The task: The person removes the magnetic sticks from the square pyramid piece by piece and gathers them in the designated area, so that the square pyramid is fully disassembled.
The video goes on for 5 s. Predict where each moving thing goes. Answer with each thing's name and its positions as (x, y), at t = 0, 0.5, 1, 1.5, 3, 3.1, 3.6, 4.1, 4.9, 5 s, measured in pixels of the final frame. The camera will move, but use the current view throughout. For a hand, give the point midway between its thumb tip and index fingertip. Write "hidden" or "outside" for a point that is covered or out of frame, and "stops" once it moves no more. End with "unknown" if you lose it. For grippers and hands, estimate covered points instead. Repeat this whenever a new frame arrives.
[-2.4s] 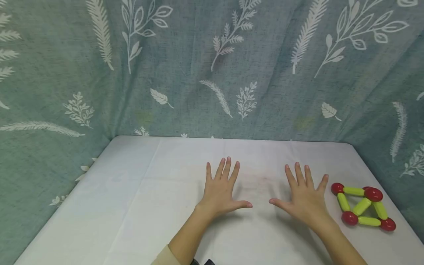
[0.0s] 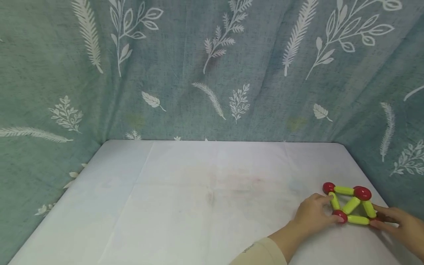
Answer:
magnetic stick-and-ball pyramid frame: (352, 205) (339, 201) (325, 198) (314, 198) (274, 194) (271, 194) (254, 197) (238, 206) (232, 216) (231, 217)
red magnetic ball: (362, 193) (349, 190) (333, 186) (323, 186) (278, 181) (276, 181) (258, 185) (240, 195) (234, 202) (233, 202)
lime green magnetic stick: (369, 209) (355, 205) (339, 201) (329, 201) (284, 195) (282, 195) (264, 199) (248, 209) (241, 216) (241, 216)
lime green magnetic stick: (351, 205) (338, 201) (322, 198) (312, 197) (269, 192) (267, 193) (249, 197) (232, 207) hidden hidden
left hand: (330, 208) (320, 210) (305, 208) (293, 207) (253, 203) (251, 204) (233, 208) (216, 220) (227, 203) (228, 203)
right hand: (361, 214) (349, 213) (335, 211) (324, 211) (281, 204) (279, 204) (262, 208) (247, 218) (233, 219) (232, 220)

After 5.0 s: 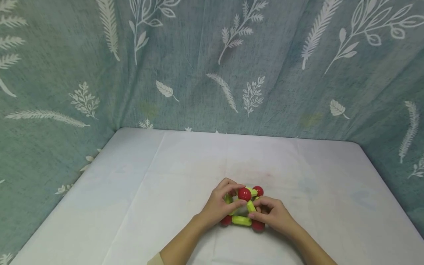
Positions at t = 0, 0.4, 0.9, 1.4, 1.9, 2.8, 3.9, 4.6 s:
lime green magnetic stick: (252, 208) (252, 207) (253, 214) (242, 225) (227, 217) (225, 214) hidden hidden
lime green magnetic stick: hidden hidden hidden hidden hidden hidden (249, 208) (267, 212)
right hand: (242, 212) (242, 213) (246, 211) (244, 207) (240, 211) (250, 197) (241, 210) (248, 197)

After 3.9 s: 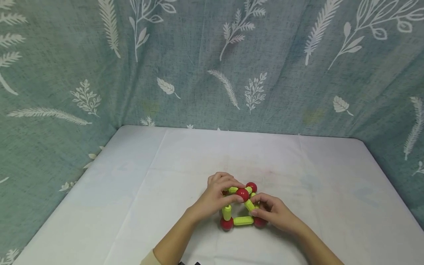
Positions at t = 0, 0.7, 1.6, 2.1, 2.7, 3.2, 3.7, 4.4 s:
magnetic stick-and-ball pyramid frame: (241, 208) (241, 208) (245, 207) (247, 203) (252, 197) stops
red magnetic ball: (242, 195) (243, 194) (249, 186) (239, 173) (223, 158) (214, 152) (214, 147) (215, 147)
lime green magnetic stick: (250, 207) (269, 211) stops
left hand: (236, 193) (236, 193) (242, 184) (234, 172) (216, 157) (208, 151) (207, 144) (206, 143)
right hand: (242, 207) (250, 195) (245, 188) (248, 184) (254, 179) stops

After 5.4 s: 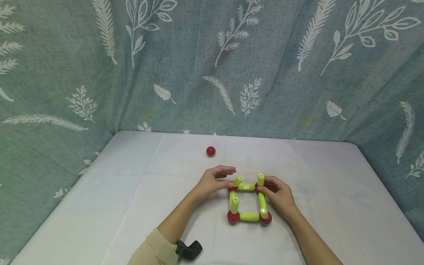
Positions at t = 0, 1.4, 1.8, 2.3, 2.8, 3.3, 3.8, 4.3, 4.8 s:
lime green magnetic stick: (238, 181) (227, 167) (214, 172) (209, 172) stops
lime green magnetic stick: (261, 180) (261, 180) (261, 180) (261, 180) (261, 180) (261, 180) (256, 180) (244, 173) (236, 174)
lime green magnetic stick: (264, 213) (264, 213) (264, 213) (264, 213) (264, 213) (264, 213) (268, 212) (265, 201) (264, 196)
left hand: (227, 176) (219, 165) (209, 172) (204, 173) (204, 174) (211, 174) (243, 175) (238, 173) (233, 175)
right hand: (250, 183) (249, 184) (249, 184) (249, 184) (249, 184) (249, 184) (249, 186) (253, 190) (251, 198)

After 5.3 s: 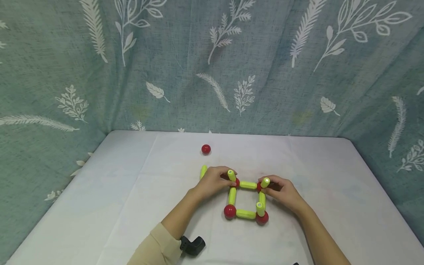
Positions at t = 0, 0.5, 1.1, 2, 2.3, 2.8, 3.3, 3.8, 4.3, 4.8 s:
lime green magnetic stick: (232, 176) (232, 175) (209, 166) (187, 173) (186, 171) (192, 170) stops
lime green magnetic stick: (265, 183) (265, 182) (265, 182) (265, 182) (265, 182) (265, 182) (262, 179) (255, 179) (251, 178) (252, 177)
left hand: (229, 181) (227, 180) (205, 167) (183, 175) (184, 171) (187, 169) (187, 168) (209, 181) (220, 197) (222, 199)
right hand: (252, 186) (252, 186) (252, 185) (252, 186) (251, 185) (252, 185) (251, 184) (250, 186) (255, 195) (255, 205)

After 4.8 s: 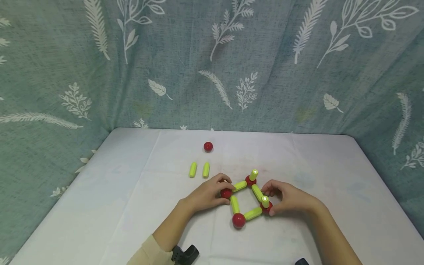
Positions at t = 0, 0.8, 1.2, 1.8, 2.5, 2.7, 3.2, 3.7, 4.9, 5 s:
magnetic stick-and-ball pyramid frame: (246, 200) (249, 195) (256, 194) (250, 204) stops
lime green magnetic stick: (254, 174) (248, 169) (245, 170) (236, 181) (235, 180) (234, 180) (225, 171) (200, 167) (179, 168) (179, 168)
left hand: (225, 196) (228, 199) (237, 206) (228, 183) (230, 183) (229, 183) (219, 172) (195, 167) (174, 167) (174, 167)
right hand: (257, 202) (257, 192) (260, 182) (250, 188) stops

